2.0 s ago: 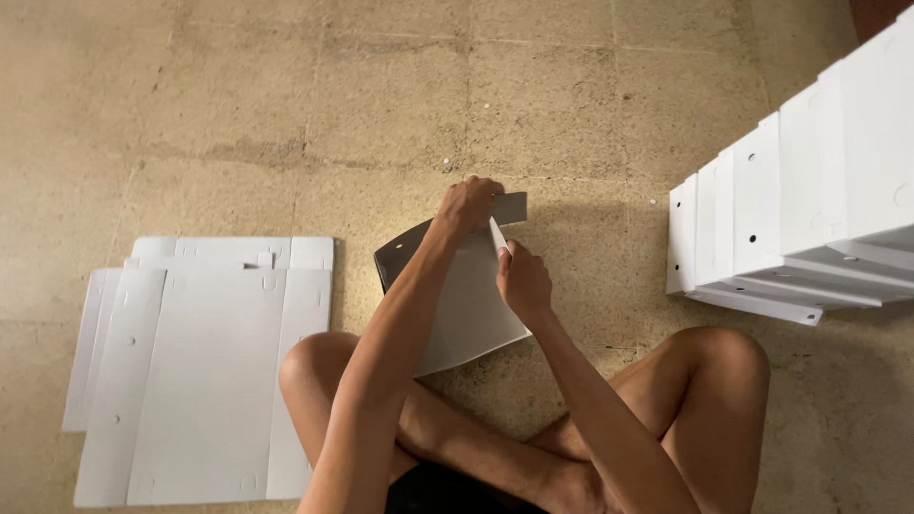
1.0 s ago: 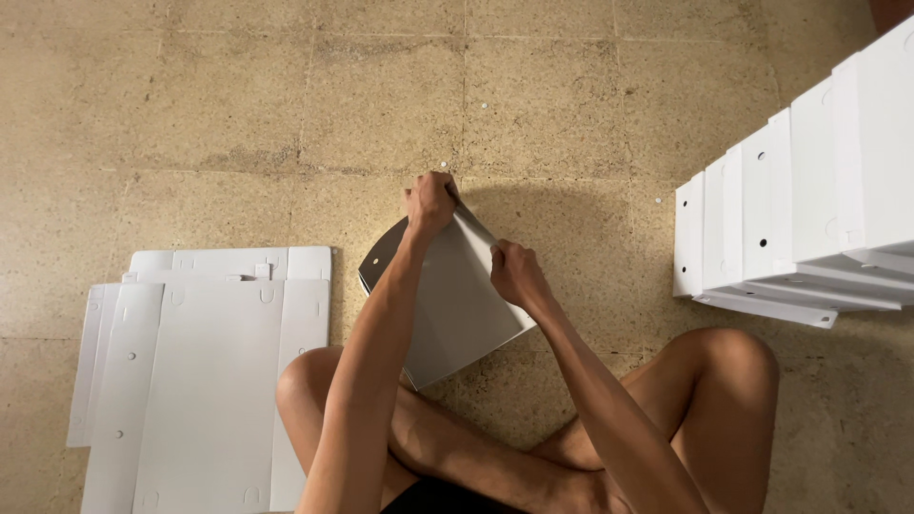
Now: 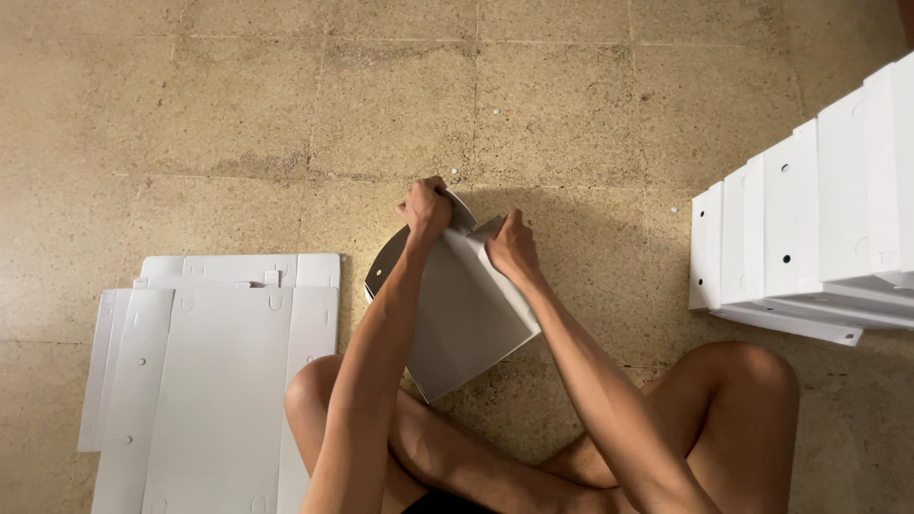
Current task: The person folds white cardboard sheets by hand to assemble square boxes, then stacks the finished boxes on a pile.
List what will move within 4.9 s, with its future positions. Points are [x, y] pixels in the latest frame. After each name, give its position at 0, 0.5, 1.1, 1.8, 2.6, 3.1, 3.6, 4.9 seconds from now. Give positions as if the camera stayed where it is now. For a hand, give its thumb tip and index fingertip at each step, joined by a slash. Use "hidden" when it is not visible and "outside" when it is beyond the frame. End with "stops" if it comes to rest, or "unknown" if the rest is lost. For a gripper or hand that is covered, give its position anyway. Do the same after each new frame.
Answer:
left hand: [440, 200]/[452, 197] [479, 255]/[480, 247] [468, 223]/[463, 237] [472, 244]/[472, 244] [470, 242]/[473, 245] [483, 242]/[481, 246] [487, 244]/[484, 240] [487, 227]/[492, 232]
right hand: [500, 230]/[502, 227] [485, 232]/[484, 248] [473, 240]/[476, 249] [477, 238]/[478, 245] [481, 234]/[484, 240] [473, 240]/[473, 242] [472, 237]/[470, 247] [480, 240]/[482, 226]

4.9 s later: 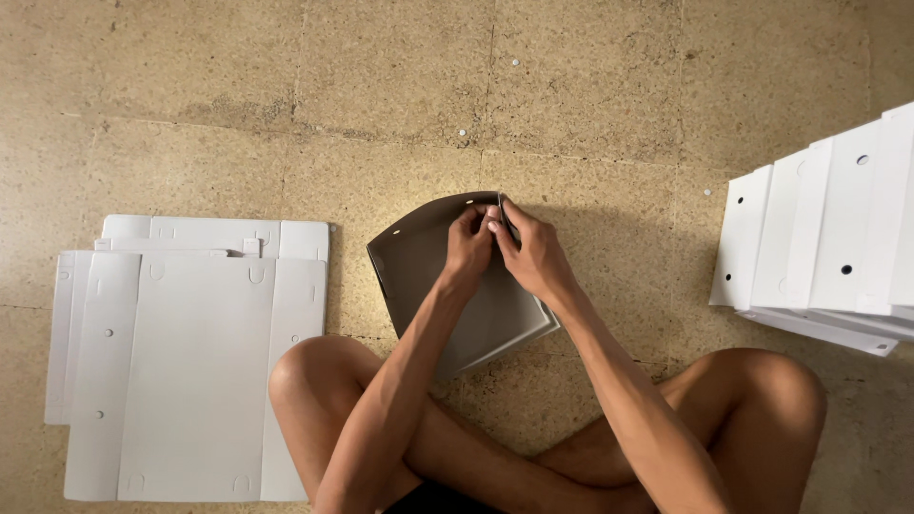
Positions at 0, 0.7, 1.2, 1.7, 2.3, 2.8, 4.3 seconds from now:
open white cardboard box: [463, 283] [462, 282] [459, 283] [447, 287] [449, 293] stops
left hand: [497, 205]/[502, 211] [501, 209]/[507, 211] [494, 214]/[497, 216] [461, 221]/[476, 214] [466, 229]/[474, 227] [458, 238]/[478, 226] [439, 249]/[448, 233]
right hand: [490, 225]/[492, 208] [497, 213]/[500, 228] [504, 214]/[501, 231] [503, 210]/[489, 228] [507, 219]/[488, 237] [495, 224]/[483, 237] [501, 220]/[493, 229]

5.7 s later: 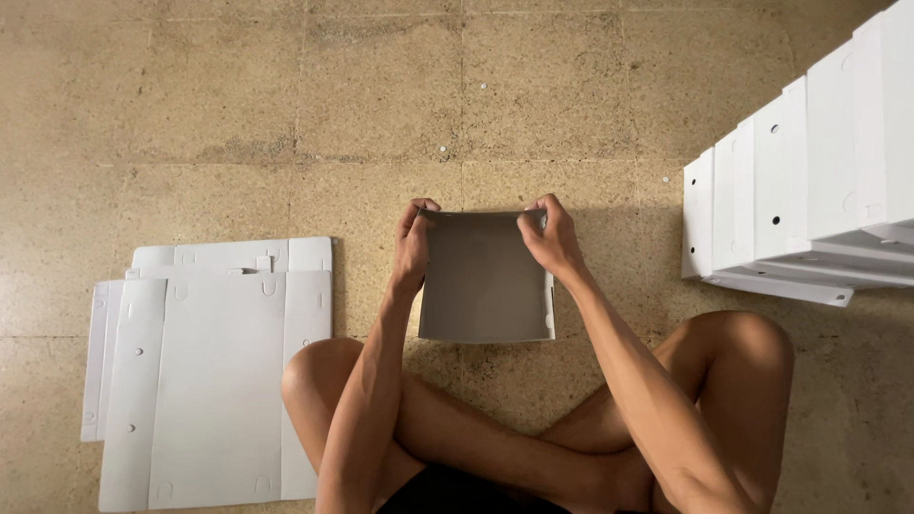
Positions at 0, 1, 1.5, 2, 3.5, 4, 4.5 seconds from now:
open white cardboard box: [486, 276] [501, 276] [504, 277] [504, 277] [509, 276] [517, 184] [520, 178]
large white cardboard sheet with holes: [210, 390] [210, 390] [210, 390] [210, 390] [210, 390] [210, 390] [239, 386]
left hand: [434, 222]/[441, 208] [443, 299]/[438, 266] [457, 277]/[452, 216] [450, 277]/[453, 231] [461, 294]/[442, 246] [213, 420]/[184, 402] [193, 478]/outside
right hand: [523, 221]/[529, 216] [574, 337]/[582, 294] [567, 226]/[565, 247] [564, 246]/[556, 215] [568, 302]/[580, 236] [559, 191]/[594, 154] [307, 318]/[307, 263]

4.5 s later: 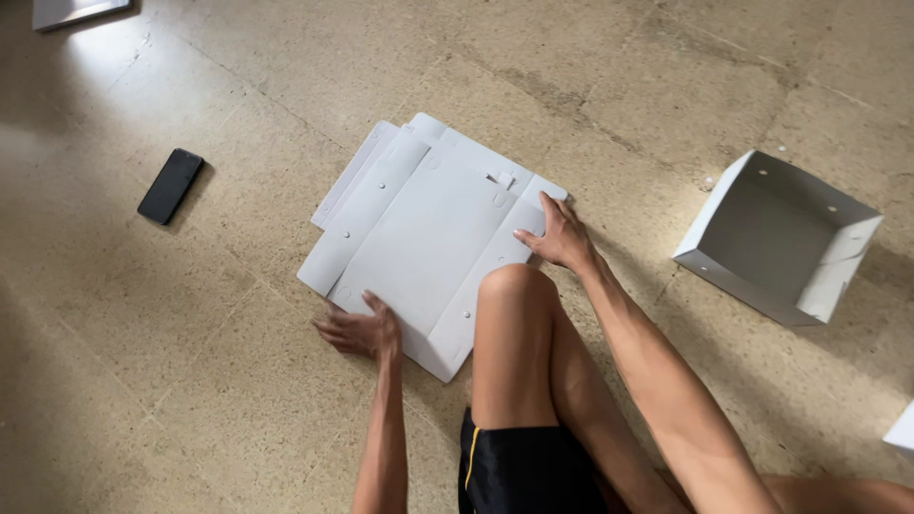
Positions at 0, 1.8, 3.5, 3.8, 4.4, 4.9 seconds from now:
large white cardboard sheet with holes: [423, 251] [306, 286] hidden [307, 281] [426, 188] [417, 185]
left hand: [367, 293]/[328, 308] [276, 332]/[268, 320] unknown
right hand: [517, 235]/[540, 194] [443, 208]/[474, 172] [465, 199]/[487, 159] [482, 210]/[505, 174] [508, 200]/[525, 183] [509, 215]/[519, 210]

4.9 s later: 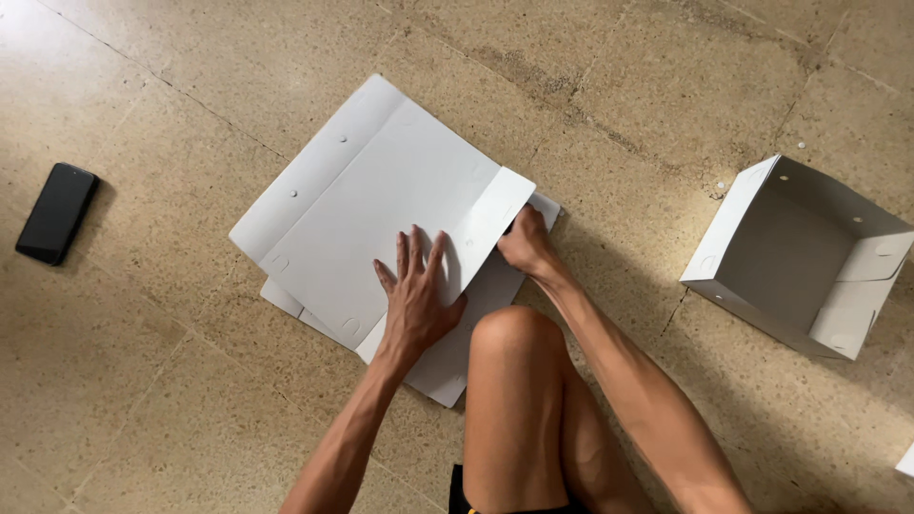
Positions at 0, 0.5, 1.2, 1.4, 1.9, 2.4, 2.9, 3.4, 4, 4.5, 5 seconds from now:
small white cardboard lid sheet: hidden [530, 267] [787, 327] [791, 398] [703, 403] [702, 401] [718, 392] [729, 394] [714, 383] [712, 370] [729, 365]
left hand: [465, 302]/[441, 231] [478, 296]/[449, 237] [481, 289]/[456, 262] [640, 345]/[626, 297] [652, 379]/[638, 346] [643, 364]/[631, 346] [652, 371]/[665, 326] [720, 392]/[711, 339] [636, 350]/[627, 331] [609, 395]/[608, 397] [623, 412]/[632, 405]
right hand: [493, 235]/[504, 226] [567, 251]/[563, 240] outside outside [815, 437]/[885, 411] [854, 372]/outside [778, 411]/[796, 397] [736, 391]/[786, 378] [768, 421]/[782, 414] [752, 475]/[759, 486] [769, 474]/[763, 478]

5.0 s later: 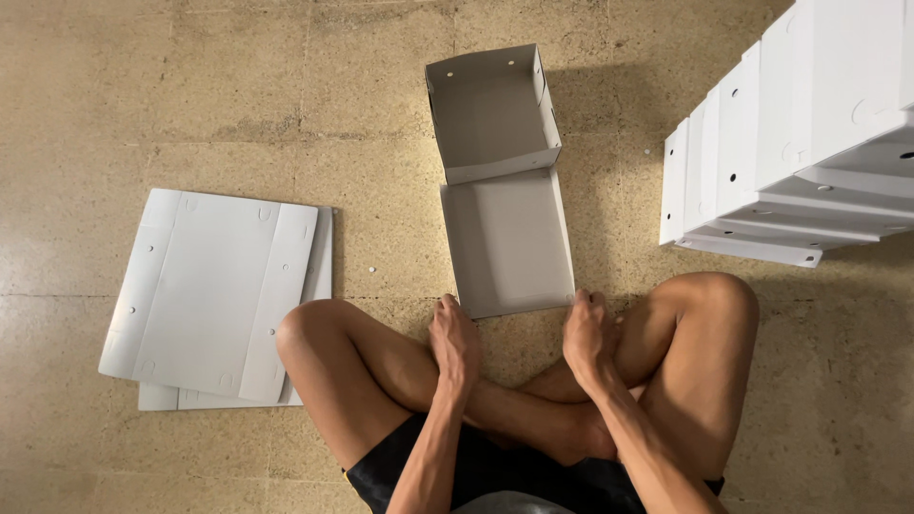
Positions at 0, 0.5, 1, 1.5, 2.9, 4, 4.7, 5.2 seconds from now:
left hand: [451, 322]/[458, 314] [469, 316]/[467, 308] [459, 304]/[443, 291] [453, 300]/[450, 298] [457, 307]/[455, 303] [449, 309]/[448, 299] [455, 297]/[455, 296] [449, 314]/[450, 299]
right hand: [576, 302]/[578, 307] [574, 291]/[577, 290] [583, 287]/[577, 283] [581, 288]/[581, 282] [568, 279]/[567, 277] [580, 273]/[567, 269] [576, 275]/[565, 269] [571, 276]/[563, 266]

